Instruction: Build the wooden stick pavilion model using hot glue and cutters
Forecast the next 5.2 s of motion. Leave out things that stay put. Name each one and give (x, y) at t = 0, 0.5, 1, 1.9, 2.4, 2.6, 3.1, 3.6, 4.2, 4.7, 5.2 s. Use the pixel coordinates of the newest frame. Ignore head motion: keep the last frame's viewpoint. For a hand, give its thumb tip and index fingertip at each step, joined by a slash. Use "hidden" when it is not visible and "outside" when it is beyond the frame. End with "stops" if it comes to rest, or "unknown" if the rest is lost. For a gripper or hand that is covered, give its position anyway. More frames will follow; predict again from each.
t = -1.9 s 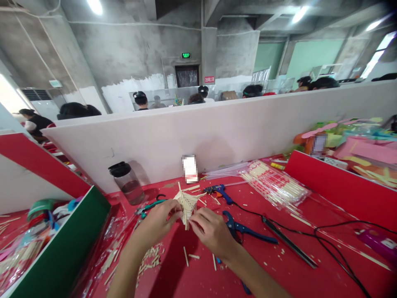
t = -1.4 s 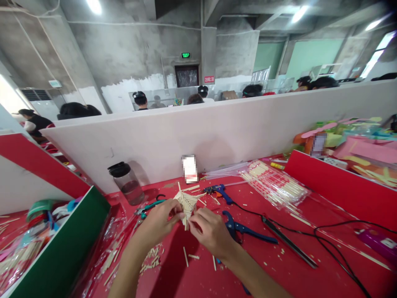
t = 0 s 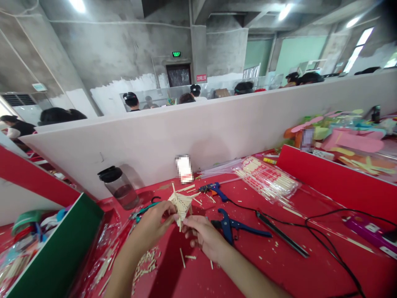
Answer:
left hand: (177, 214)/(175, 217) (177, 214)/(174, 217) (177, 214)/(174, 217) (177, 214)/(174, 217) (177, 214)/(174, 217) (177, 214)/(174, 217) (176, 214)/(174, 217) (172, 212)/(172, 217) (154, 209)/(152, 216) (150, 210)/(149, 214) (156, 210)/(156, 215)
right hand: (183, 221)/(183, 225) (182, 221)/(184, 227) (184, 218)/(185, 226) (183, 219)/(186, 225) (188, 212)/(187, 223) (185, 215)/(186, 224) (186, 217)/(190, 227) (188, 253)/(188, 260) (208, 209)/(214, 224) (207, 196)/(210, 202) (197, 206)/(205, 202)

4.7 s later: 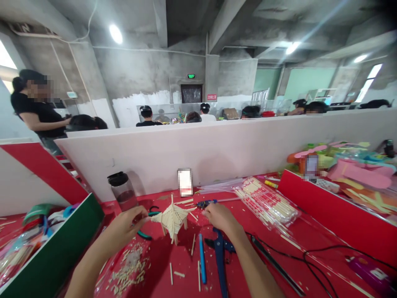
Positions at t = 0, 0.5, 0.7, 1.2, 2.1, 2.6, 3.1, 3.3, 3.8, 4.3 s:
left hand: (149, 216)/(147, 221) (155, 218)/(153, 223) (158, 219)/(158, 224) (159, 221)/(160, 225) (162, 222)/(164, 227) (190, 228)/(192, 209) (192, 222)/(195, 221) (192, 222)/(196, 222) (191, 221)/(192, 225) (189, 219)/(191, 225)
right hand: (204, 212)/(206, 218) (193, 220)/(201, 217) (181, 224)/(192, 222) (177, 224)/(188, 220) (212, 219)/(207, 218) (198, 214)/(197, 215) (197, 218)/(197, 218) (197, 219)/(196, 219) (199, 222)/(199, 221) (200, 220)/(200, 220)

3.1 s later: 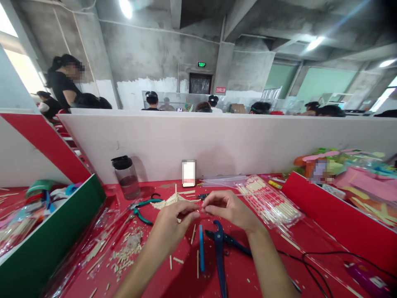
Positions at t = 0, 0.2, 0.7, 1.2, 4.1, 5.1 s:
left hand: (198, 212)/(200, 212) (198, 212)/(201, 213) (196, 211)/(197, 215) (196, 209)/(197, 215) (153, 220)/(155, 223) (103, 190)/(101, 199)
right hand: (204, 209)/(203, 209) (204, 210)/(202, 210) (206, 213)/(205, 212) (207, 211)/(206, 211) (199, 221)/(199, 223) (200, 225)/(199, 225)

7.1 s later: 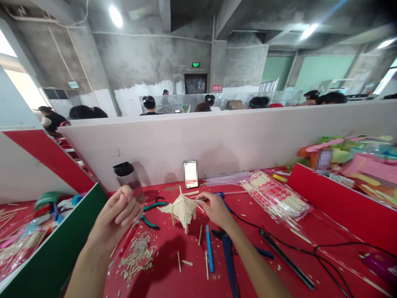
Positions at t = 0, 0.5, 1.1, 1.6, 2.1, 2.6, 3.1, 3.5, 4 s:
right hand: (199, 201)/(195, 202) (204, 198)/(201, 199) (201, 198)/(198, 197) (199, 199)/(195, 198) (194, 201)/(191, 192) (190, 195)/(188, 197) (183, 199)/(178, 197) (134, 254)/(142, 224) (135, 252)/(135, 258)

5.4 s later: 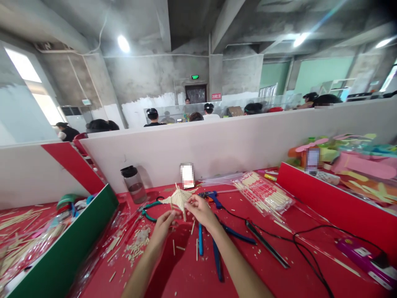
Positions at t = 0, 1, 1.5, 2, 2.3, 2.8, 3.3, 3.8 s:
left hand: (178, 211)/(180, 214) (181, 207)/(179, 212) (181, 208)/(178, 213) (174, 209)/(174, 214) (176, 210)/(173, 207) (166, 209)/(163, 209) (168, 211)/(166, 209) (169, 211)/(168, 213)
right hand: (185, 204)/(189, 203) (182, 205)/(187, 202) (181, 207)/(191, 203) (185, 201)/(189, 204) (183, 201)/(185, 205) (181, 210)/(178, 206) stops

